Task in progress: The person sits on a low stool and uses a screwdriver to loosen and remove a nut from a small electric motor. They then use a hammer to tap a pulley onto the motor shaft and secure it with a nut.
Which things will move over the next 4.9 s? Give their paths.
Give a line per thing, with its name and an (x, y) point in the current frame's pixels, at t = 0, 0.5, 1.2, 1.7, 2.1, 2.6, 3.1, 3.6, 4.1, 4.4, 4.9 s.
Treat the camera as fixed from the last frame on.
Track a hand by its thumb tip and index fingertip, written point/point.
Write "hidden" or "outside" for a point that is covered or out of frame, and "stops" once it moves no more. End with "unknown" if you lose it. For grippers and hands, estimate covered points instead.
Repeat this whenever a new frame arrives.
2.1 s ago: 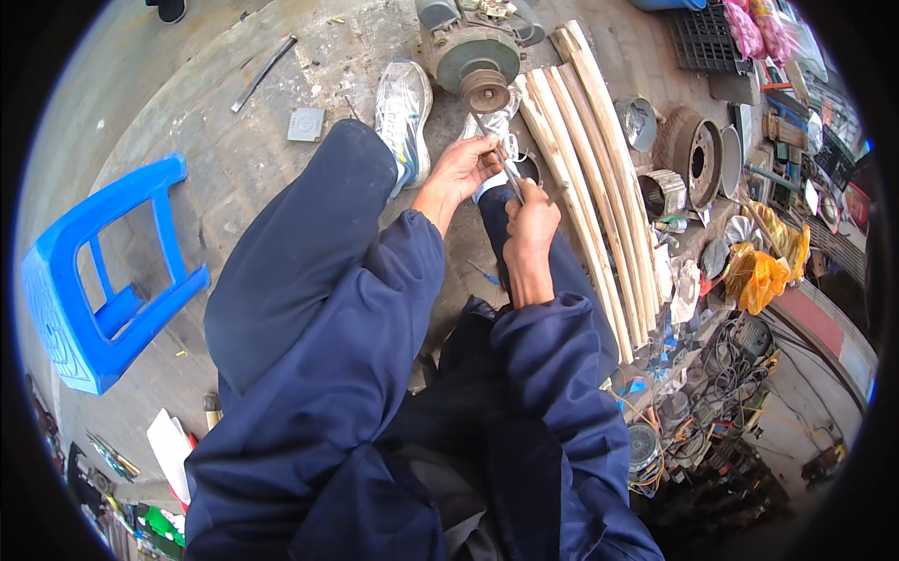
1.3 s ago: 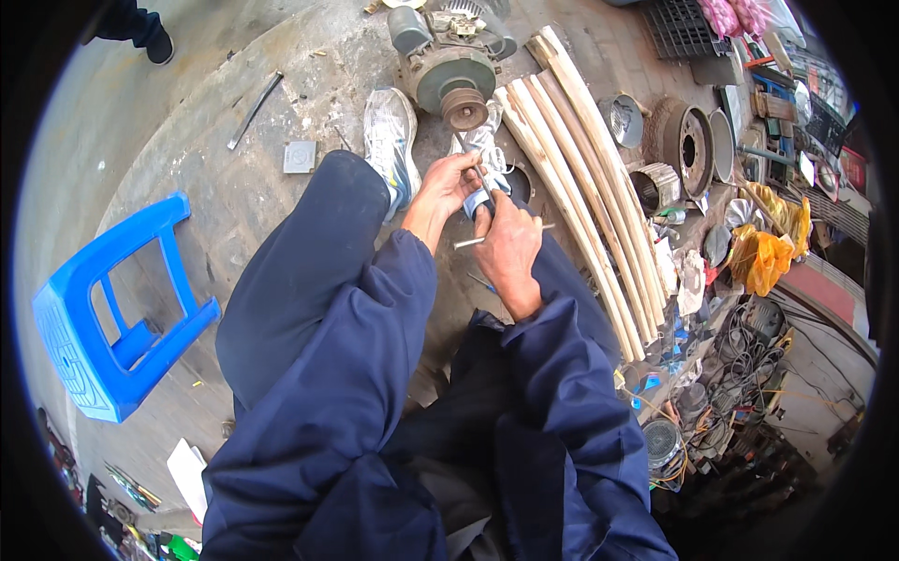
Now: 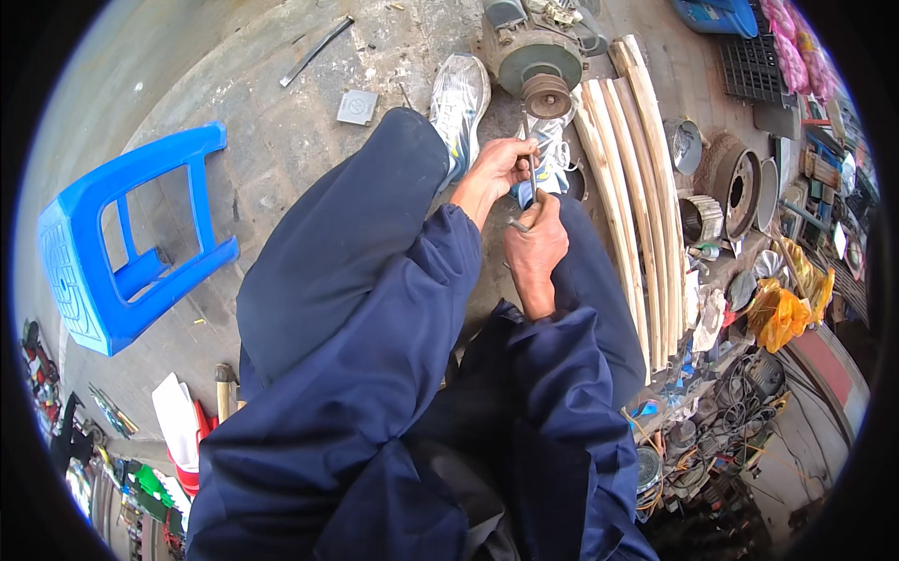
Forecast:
T-handle socket wrench: (532, 180) (537, 188) (545, 191) (614, 172) (618, 164) (619, 167) (617, 166) (618, 170) (675, 238) (654, 330) (572, 331)
left hand: (534, 140)/(537, 148) (539, 144)/(540, 146) (545, 153)/(548, 162) (609, 133)/(618, 140) unknown
right hand: (535, 205)/(542, 194) (547, 207)/(534, 196) (563, 215)/(551, 210) (620, 194)/(618, 185) (625, 186)/(627, 177) (625, 188)/(629, 178) (623, 179)/(620, 174) (629, 183)/(617, 174) (690, 236)/(680, 228) (655, 335)/(651, 332) (527, 358)/(526, 359)

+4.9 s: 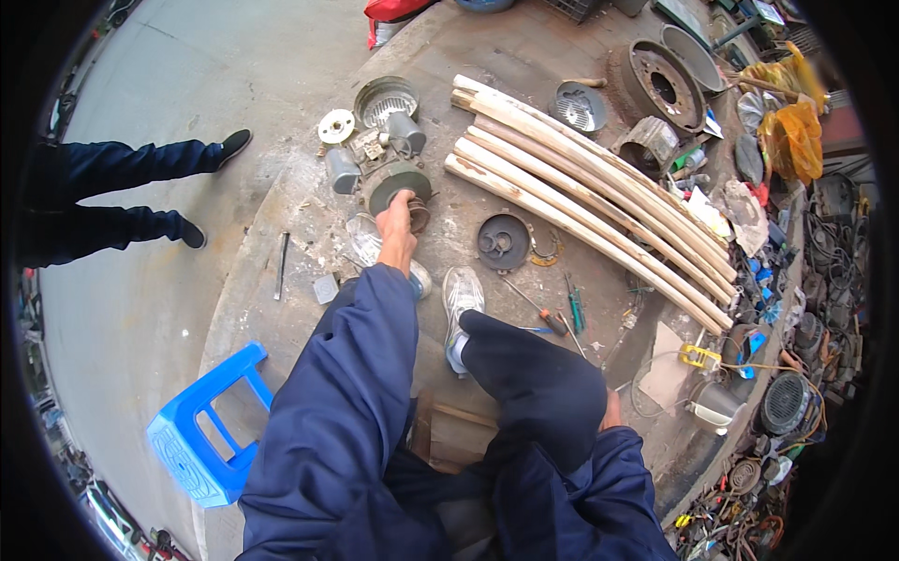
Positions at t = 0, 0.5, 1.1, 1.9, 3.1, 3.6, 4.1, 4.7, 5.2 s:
T-handle socket wrench: (604, 341) (571, 370) hidden hidden hidden hidden hidden hidden hidden
electric motor with pulley: (385, 168) (389, 185) (391, 202) (386, 204) (369, 222) (375, 223) stops
wooden-handled hammer: hidden hidden hidden hidden (569, 380) (538, 305) (455, 229) (475, 273) (442, 287)
left hand: (409, 190)/(407, 198) (421, 222)/(417, 224) (425, 262)/(409, 255) (359, 169)/(354, 178) (323, 210)/(325, 219) (332, 211)/(337, 226) stops
right hand: (599, 386)/(597, 387) (572, 376)/(573, 376) (440, 273)/(446, 272) (426, 251)/(416, 260) (552, 394)/(561, 401) (534, 318)/(535, 326) (448, 224)/(442, 234) (476, 281)/(478, 290) (432, 274)/(433, 281)

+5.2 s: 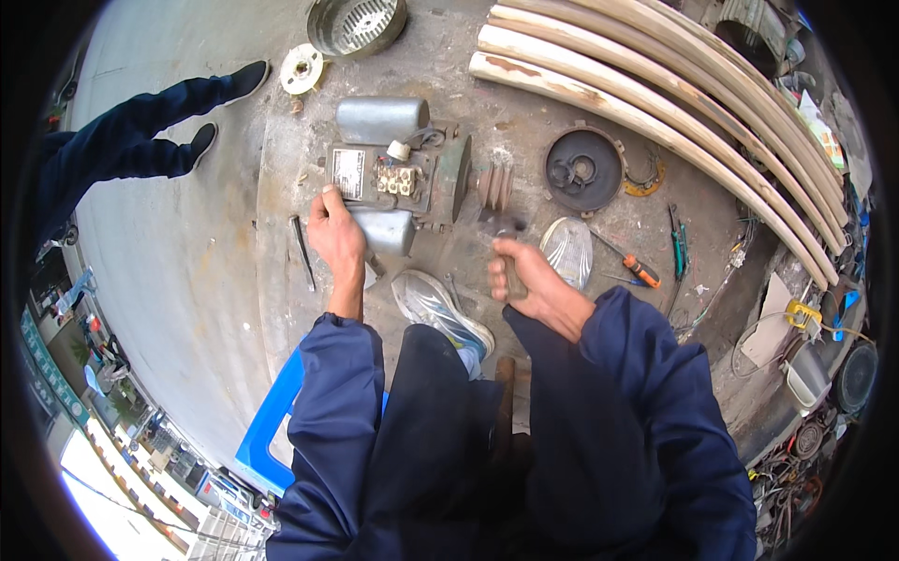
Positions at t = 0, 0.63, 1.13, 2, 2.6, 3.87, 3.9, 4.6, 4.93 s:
T-handle socket wrench: hidden hidden hidden hidden (695, 335) (533, 233) (534, 233) (542, 218) (534, 214)
electric motor with pulley: (396, 175) (397, 173) (398, 173) (396, 174) (391, 177) (373, 164) stops
wooden-handled hammer: (507, 248) (506, 251) (614, 268) (695, 305) (708, 290) stops
left hand: (327, 186)/(341, 197) (327, 186)/(338, 194) (323, 193)/(339, 194) (466, 208)/(479, 199) (474, 160)/(483, 165) (380, 169)/(406, 169) stops
right hand: (489, 238)/(493, 248) (492, 253)/(493, 262) (615, 276)/(616, 287) (659, 339)/(669, 337) (688, 383)/(687, 386) (557, 273)/(563, 278) (557, 273)/(564, 278) (559, 238)/(550, 253) (567, 221)/(540, 224)

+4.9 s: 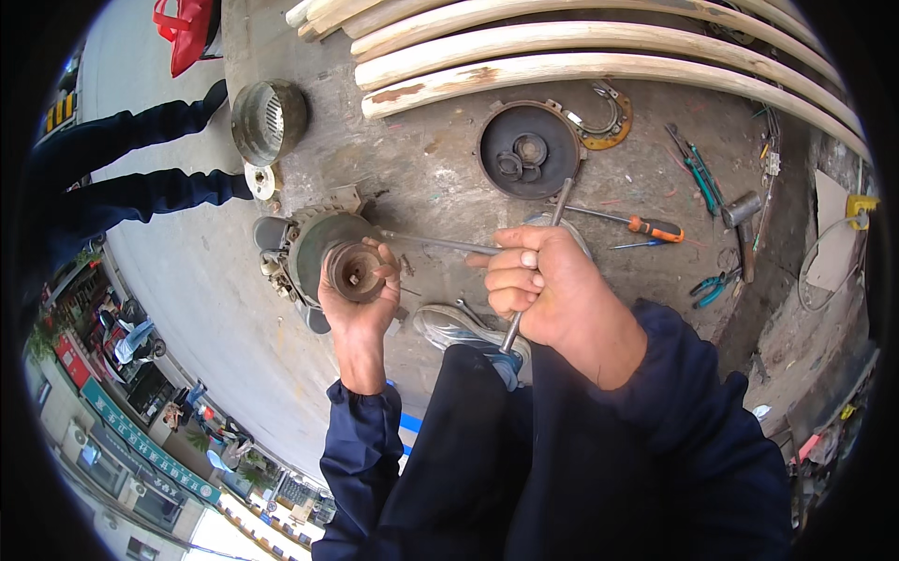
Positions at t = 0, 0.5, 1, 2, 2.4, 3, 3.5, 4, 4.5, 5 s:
T-handle socket wrench: (457, 245) (450, 261) (447, 267) (438, 259) (434, 272) (433, 250) (444, 247) (440, 244) (373, 225) (382, 231)
left hand: (334, 252)/(352, 241) (320, 260)/(343, 244) (325, 259)/(347, 243) (326, 256)/(347, 241) (328, 255)/(346, 244) (332, 255)/(352, 240) (333, 253)/(354, 239) (335, 252)/(359, 238) (376, 235)/(394, 223) (386, 229)/(402, 217)
right hand: (497, 237)/(470, 252) (498, 300)/(502, 290) (501, 309)/(497, 292) (503, 291)/(498, 280) (501, 312)/(480, 285) (496, 285)/(489, 272) (492, 264)/(493, 254) (498, 256)/(501, 253) (453, 237)/(443, 219) (476, 241)/(439, 225)

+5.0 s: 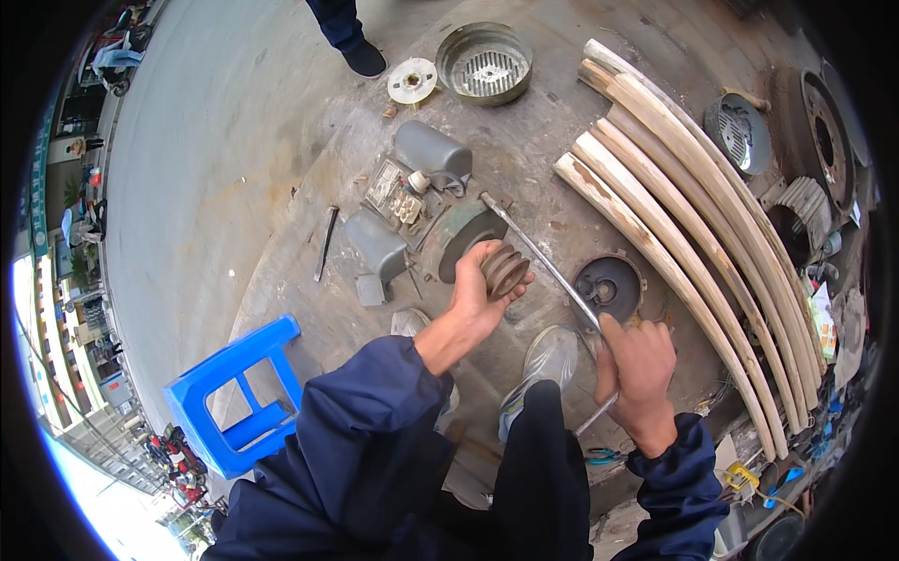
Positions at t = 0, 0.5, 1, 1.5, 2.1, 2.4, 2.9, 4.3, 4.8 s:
T-handle socket wrench: (551, 269) (564, 252) (563, 247) (615, 305) hidden hidden hidden hidden hidden
electric motor with pulley: (428, 215) (427, 212) (426, 208) (443, 212) (477, 224) (475, 223) (469, 224) (451, 229) (456, 227)
left hand: (491, 244)/(513, 251) (492, 240)/(513, 248) (495, 237)/(514, 246) (518, 244)/(532, 253) (524, 279)/(534, 277) (444, 271)/(460, 262) (431, 248)/(446, 243) (389, 178)/(397, 186) (351, 264)/(362, 262)
right hand: (606, 337)/(609, 314) (627, 305)/(622, 306) (637, 302)/(620, 303) (672, 379)/(659, 377) (623, 473)/(617, 477) (661, 358)/(657, 358) (523, 188)/(507, 193) (500, 293)/(484, 292) (607, 313)/(614, 311)

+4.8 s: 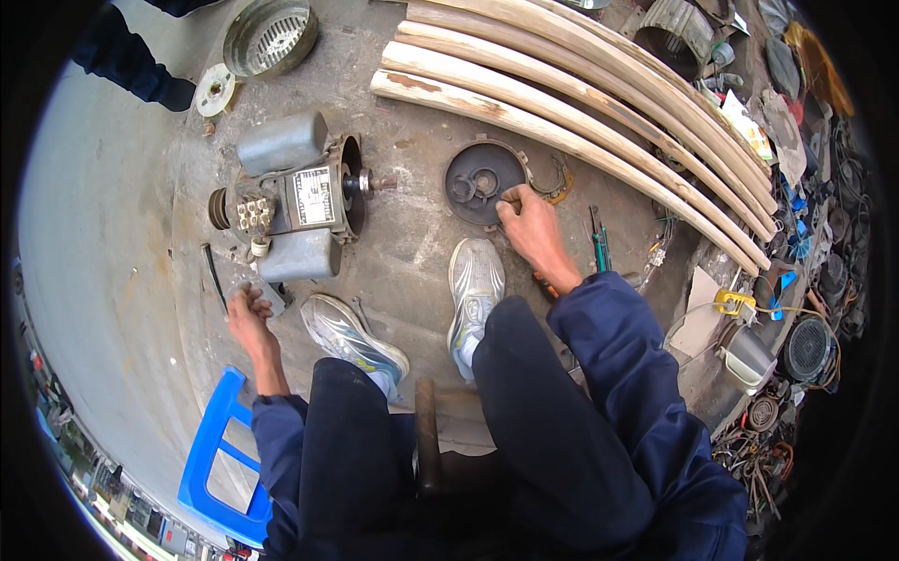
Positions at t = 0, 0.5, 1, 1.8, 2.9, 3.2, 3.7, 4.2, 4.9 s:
thin dark metal washer: (462, 189) (475, 183) (462, 223) (463, 229) (487, 182) stops
thin dark metal washer: hidden hidden (461, 230) (446, 230) (435, 238) (433, 239) (433, 241) stops
left hand: (240, 288)/(251, 281) (373, 292)/(380, 291) (449, 229)/(458, 231) (454, 238)/(455, 221) (444, 240)/(442, 230) (444, 241)/(442, 231) (443, 243)/(441, 233) stops
right hand: (499, 204)/(508, 199) (479, 188)/(486, 186) (473, 227)/(476, 226) (475, 229)/(477, 226) (500, 177)/(504, 170) stops

